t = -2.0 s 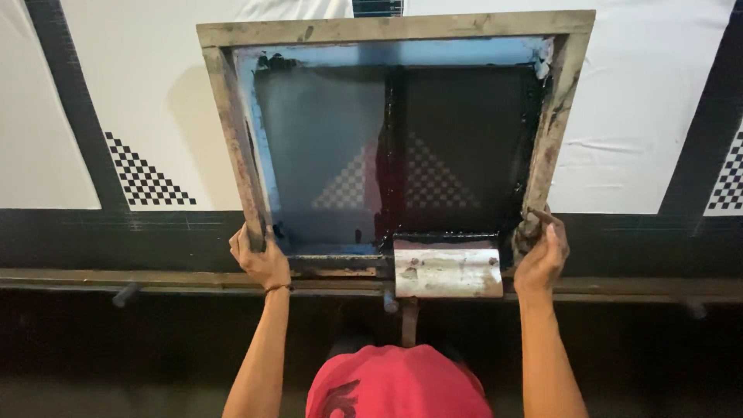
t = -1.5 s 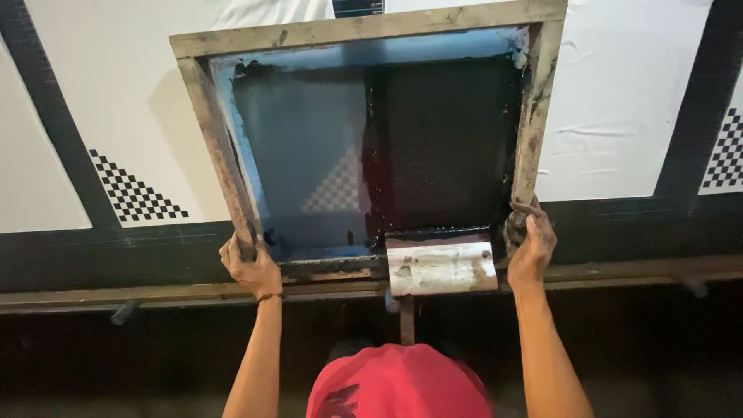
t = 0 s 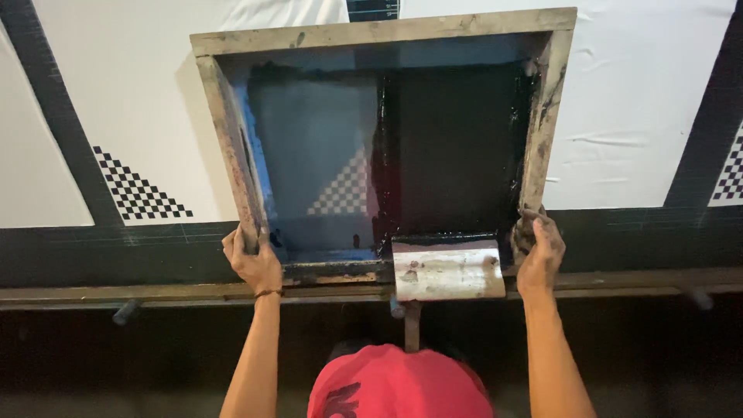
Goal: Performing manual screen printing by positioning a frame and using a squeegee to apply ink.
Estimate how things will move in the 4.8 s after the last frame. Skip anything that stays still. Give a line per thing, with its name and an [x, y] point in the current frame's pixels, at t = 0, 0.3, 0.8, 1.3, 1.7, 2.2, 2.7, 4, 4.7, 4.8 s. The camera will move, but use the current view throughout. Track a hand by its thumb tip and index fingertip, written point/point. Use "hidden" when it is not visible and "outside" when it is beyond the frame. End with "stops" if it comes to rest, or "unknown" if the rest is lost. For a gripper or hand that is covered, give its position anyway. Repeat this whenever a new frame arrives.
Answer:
metal squeegee: [448, 271] [448, 271] [448, 271] [448, 269] [447, 269] [438, 262] [438, 264] [439, 151] [449, 221] [454, 182]
left hand: [264, 233]/[245, 225] [260, 233]/[242, 224] [267, 236]/[223, 227] [405, 310]/[411, 275] [398, 294]/[409, 278] [381, 283]/[402, 268] [388, 287]/[400, 272] [388, 186]/[390, 171] [403, 247]/[406, 236] [402, 207]/[402, 196]
right hand: [537, 219]/[526, 211] [528, 221]/[521, 216] [521, 224]/[527, 217] [482, 295]/[480, 271] [490, 281]/[477, 268] [490, 270]/[472, 257] [487, 281]/[471, 263] [489, 138]/[488, 139] [500, 214]/[501, 212] [514, 175]/[513, 178]

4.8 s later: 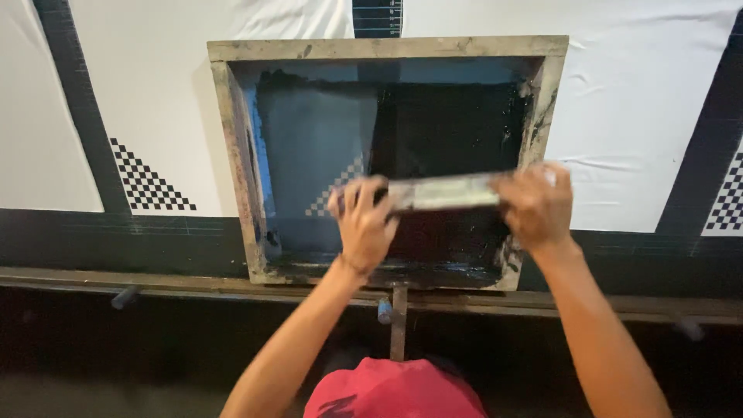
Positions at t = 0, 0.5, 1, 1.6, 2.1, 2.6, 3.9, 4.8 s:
metal squeegee: [445, 192] [453, 184] [439, 253] [442, 179] [436, 259] [447, 109] [436, 260] [432, 282]
left hand: [393, 212]/[392, 201] [397, 204]/[409, 187] [388, 268]/[398, 252] [383, 195]/[396, 183] [379, 270]/[396, 258] [389, 122]/[400, 110] [379, 277]/[398, 262] [392, 306]/[398, 285]
right hand: [503, 189]/[502, 192] [505, 195]/[504, 185] [487, 269]/[488, 254] [496, 187]/[490, 180] [494, 268]/[477, 259] [502, 101]/[498, 110] [477, 276]/[473, 261] [465, 291]/[467, 283]

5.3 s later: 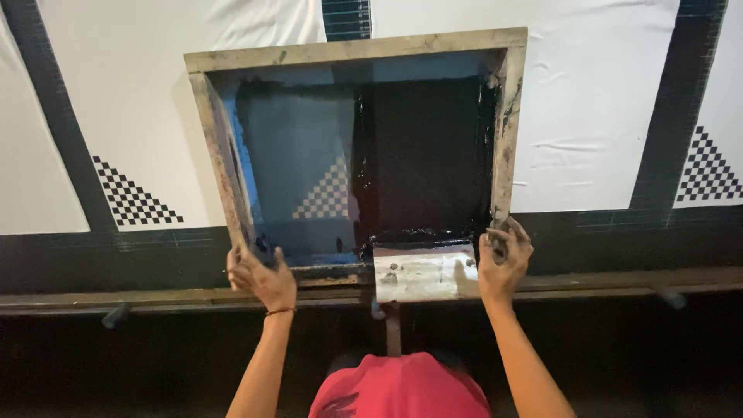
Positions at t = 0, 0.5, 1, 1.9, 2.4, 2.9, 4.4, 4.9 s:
left hand: [276, 245]/[237, 242] [252, 246]/[232, 241] [242, 255]/[222, 249] [257, 247]/[238, 240] [254, 246]/[236, 240] [256, 241]/[234, 235] [248, 245]/[227, 237] [303, 252]/[268, 241]
right hand: [485, 236]/[489, 233] [499, 230]/[495, 228] [512, 225]/[503, 215] [522, 242]/[506, 241] [519, 244]/[514, 232] [523, 233]/[505, 232] [516, 237]/[504, 231] [480, 248]/[493, 243]

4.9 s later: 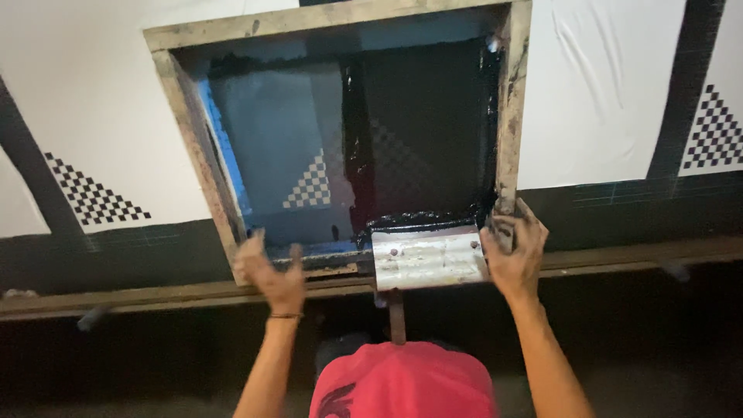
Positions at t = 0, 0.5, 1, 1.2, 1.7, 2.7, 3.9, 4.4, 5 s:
metal squeegee: [428, 258] [427, 249] [424, 257] [423, 256] [422, 248] [424, 138] [420, 110] [421, 195] [422, 182]
left hand: [295, 242]/[257, 232] [384, 270]/[391, 256] [379, 276]/[384, 261] [372, 276]/[383, 260] [373, 267]/[384, 254] [365, 159]/[377, 145] [358, 137]/[370, 121] [367, 224]/[377, 208] [369, 197]/[375, 188]
right hand: [482, 228]/[496, 222] [471, 261]/[463, 244] [469, 271]/[457, 254] [466, 269]/[457, 256] [470, 258]/[454, 244] [478, 132]/[476, 139] [480, 98]/[468, 106] [464, 179]/[459, 184] [475, 176]/[473, 179]

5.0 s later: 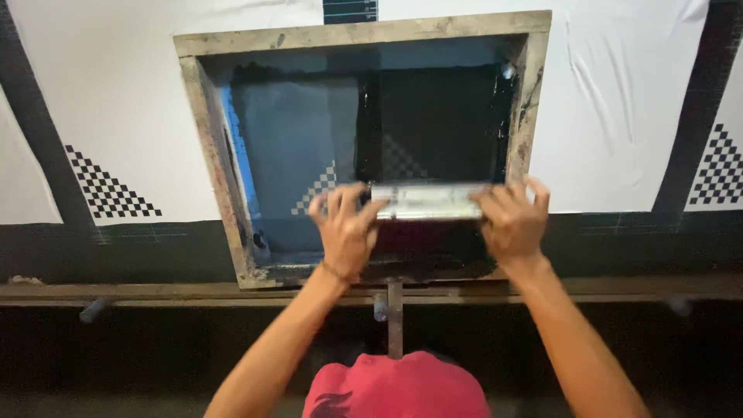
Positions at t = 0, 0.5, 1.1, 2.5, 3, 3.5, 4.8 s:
metal squeegee: [428, 202] [430, 125] [427, 210] [427, 274] stops
left hand: [375, 213]/[382, 205] [368, 137]/[381, 130] [371, 222]/[384, 209] [385, 311]/[390, 285] [287, 247]/[276, 229] [249, 237]/[224, 226] [245, 233]/[223, 222]
right hand: [481, 199]/[478, 202] [481, 115]/[481, 125] [477, 204]/[467, 205] [445, 308]/[460, 275] [493, 240]/[496, 234] [522, 239]/[516, 231] [529, 233]/[518, 231]

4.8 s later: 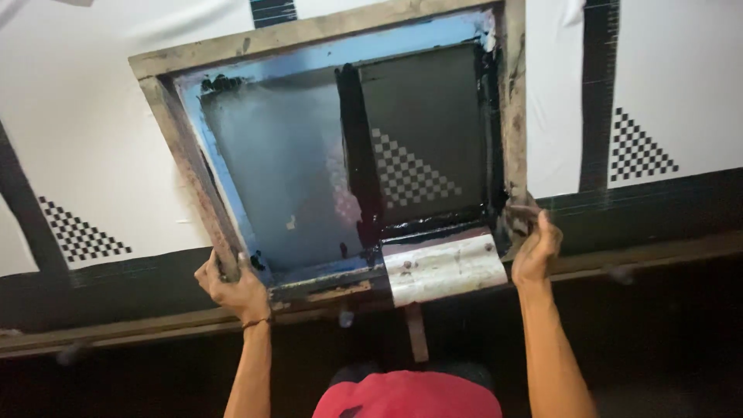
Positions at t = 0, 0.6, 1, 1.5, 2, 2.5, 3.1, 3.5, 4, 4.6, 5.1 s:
metal squeegee: [443, 267] [443, 267] [443, 267] [443, 267] [443, 267] [443, 267] [443, 267] [443, 267] [439, 271] [439, 270] [429, 265]
left hand: [241, 256]/[215, 249] [239, 254]/[216, 248] [235, 256]/[216, 251] [238, 263]/[214, 255] [242, 257]/[214, 249] [239, 256]/[209, 249] [240, 256]/[214, 249] [245, 265]/[202, 256] [401, 309]/[395, 284] [394, 292]/[397, 278] [393, 295]/[383, 270]
right hand: [537, 207]/[525, 208] [544, 216]/[520, 207] [551, 214]/[540, 209] [530, 226]/[536, 214] [542, 215]/[529, 211] [531, 216]/[533, 206] [530, 206]/[516, 200] [529, 211]/[519, 196] [487, 295]/[472, 258] [492, 284]/[473, 256] [481, 279]/[464, 253]

